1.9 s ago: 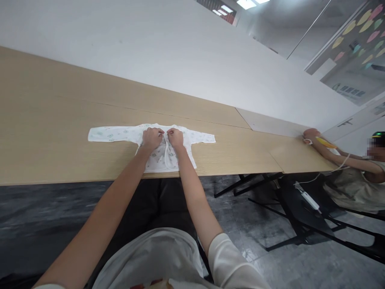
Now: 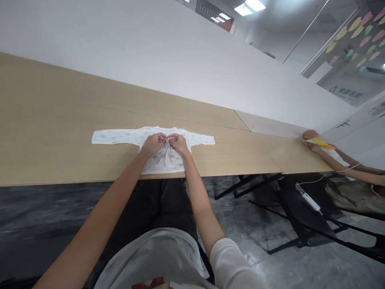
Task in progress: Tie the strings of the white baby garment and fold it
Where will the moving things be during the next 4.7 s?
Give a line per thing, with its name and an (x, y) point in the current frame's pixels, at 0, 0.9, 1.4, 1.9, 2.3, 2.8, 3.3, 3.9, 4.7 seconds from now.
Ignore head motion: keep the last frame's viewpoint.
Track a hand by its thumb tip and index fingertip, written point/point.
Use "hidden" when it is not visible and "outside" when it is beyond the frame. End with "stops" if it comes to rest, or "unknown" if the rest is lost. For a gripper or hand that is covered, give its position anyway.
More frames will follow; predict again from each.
left hand: (165, 141)/(167, 139) (164, 143)/(167, 141) (164, 142)/(165, 142) (158, 145)/(163, 145) (165, 151)/(169, 151) stops
right hand: (170, 142)/(167, 138) (171, 142)/(169, 139) (169, 142)/(167, 143) (162, 146)/(169, 150) (168, 150)/(171, 157) (172, 152)/(169, 147) (171, 152)/(167, 149) (170, 153)/(166, 149) (170, 152)/(169, 147)

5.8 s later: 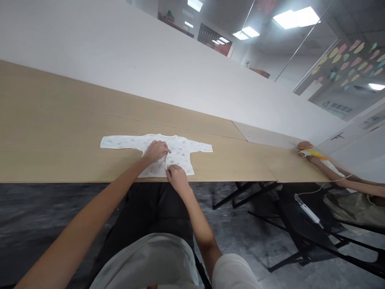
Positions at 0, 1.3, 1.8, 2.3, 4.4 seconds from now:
white patterned baby garment: (167, 156) (165, 157) (169, 111) (167, 152) (164, 152)
left hand: (166, 151)/(170, 153) (139, 143)/(138, 139) (129, 103)/(126, 99) (122, 156)/(127, 152) (115, 153)/(110, 149)
right hand: (167, 171)/(167, 173) (186, 146)/(188, 144) (202, 117)/(203, 117) (198, 160)/(196, 162) (163, 154)/(158, 151)

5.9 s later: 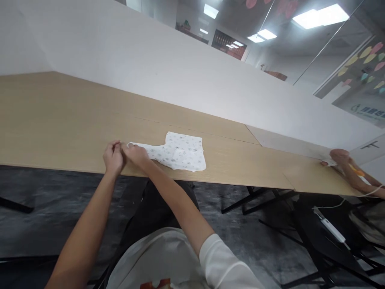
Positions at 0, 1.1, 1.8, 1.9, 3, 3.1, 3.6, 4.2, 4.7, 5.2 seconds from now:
right hand: (127, 150)/(125, 148) (191, 157)/(190, 155) (192, 159)/(189, 158) (198, 158)/(194, 157) (203, 145)/(201, 143) (199, 146)/(199, 145) (201, 148)/(200, 146) (201, 150)/(200, 147) (201, 151)/(199, 147) (203, 148)/(200, 150)

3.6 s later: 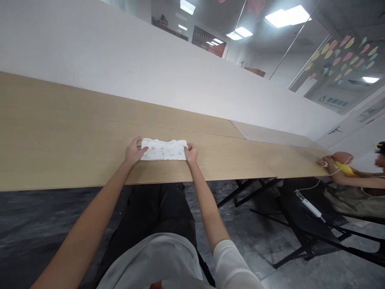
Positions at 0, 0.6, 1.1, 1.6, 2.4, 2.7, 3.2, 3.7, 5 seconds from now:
left hand: (147, 147)/(140, 137) (148, 149)/(139, 138) (147, 149)/(138, 136) (141, 147)/(143, 143) (140, 146)/(144, 145) (140, 147)/(143, 145) (140, 147)/(144, 146) (140, 147)/(144, 145) (144, 142)/(146, 138)

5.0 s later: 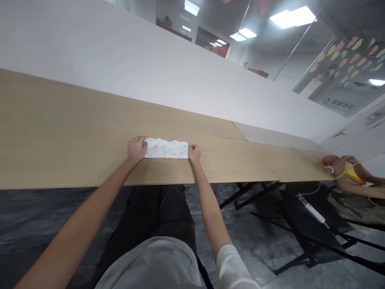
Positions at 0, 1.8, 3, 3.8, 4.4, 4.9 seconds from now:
white patterned baby garment: (167, 149) (163, 164) (164, 160) stops
left hand: (146, 142)/(147, 138) (131, 143)/(125, 143) (164, 145)/(167, 141) stops
right hand: (191, 147)/(188, 146) (201, 154)/(203, 153) (168, 144)/(166, 145) (170, 145)/(167, 147) (170, 145)/(167, 142) (170, 146)/(167, 144)

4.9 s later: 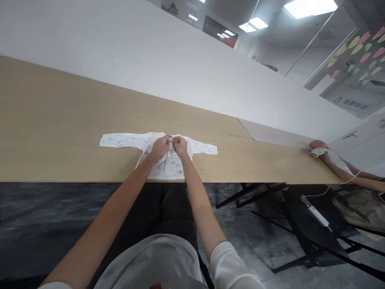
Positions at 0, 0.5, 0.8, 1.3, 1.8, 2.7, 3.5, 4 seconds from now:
left hand: (167, 142)/(171, 138) (171, 149)/(168, 149) (170, 147)/(169, 148) (168, 147)/(168, 149) (170, 146)/(170, 148) (169, 153)/(167, 155) (168, 157)/(168, 159) (171, 155)/(168, 158)
right hand: (173, 142)/(171, 140) (175, 140)/(172, 139) (175, 142)/(172, 141) (174, 147)/(172, 149) (173, 147)/(170, 147) (177, 146)/(175, 142) (173, 157)/(171, 159) (172, 156)/(171, 155)

